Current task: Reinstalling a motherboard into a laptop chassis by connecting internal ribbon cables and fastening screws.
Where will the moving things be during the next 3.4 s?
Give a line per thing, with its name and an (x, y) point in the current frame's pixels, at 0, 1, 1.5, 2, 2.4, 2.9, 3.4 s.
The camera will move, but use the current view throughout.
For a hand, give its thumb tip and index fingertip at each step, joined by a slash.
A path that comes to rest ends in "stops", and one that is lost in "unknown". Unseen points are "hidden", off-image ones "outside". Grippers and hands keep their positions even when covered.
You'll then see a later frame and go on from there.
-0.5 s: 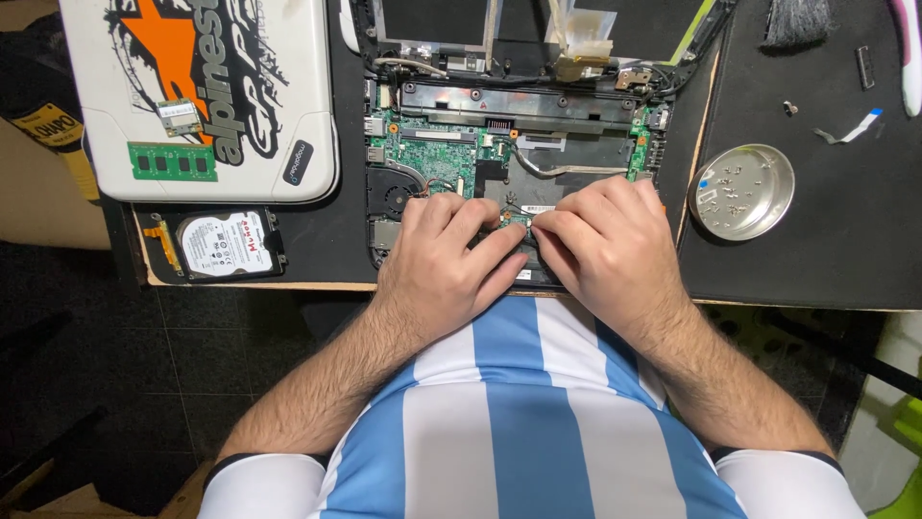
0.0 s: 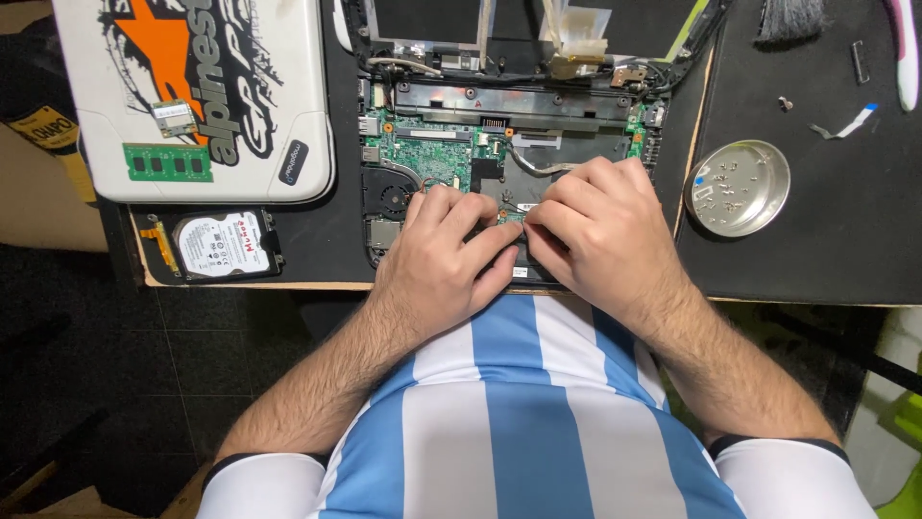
thin black cable with small white connector: (521, 221) (589, 224) (587, 223) (575, 221) (574, 222) (573, 221) (585, 224)
left hand: (517, 243)/(514, 234) (570, 224)/(568, 221) (572, 217)/(567, 218) (570, 218)/(563, 222) (569, 216)/(560, 222) (571, 218)/(559, 225) (579, 210)/(555, 229)
right hand: (532, 212)/(542, 227) (609, 236)/(603, 237) (608, 221)/(606, 225) (585, 216)/(596, 222) (584, 216)/(591, 223) (584, 219)/(583, 221) (598, 234)/(600, 232)

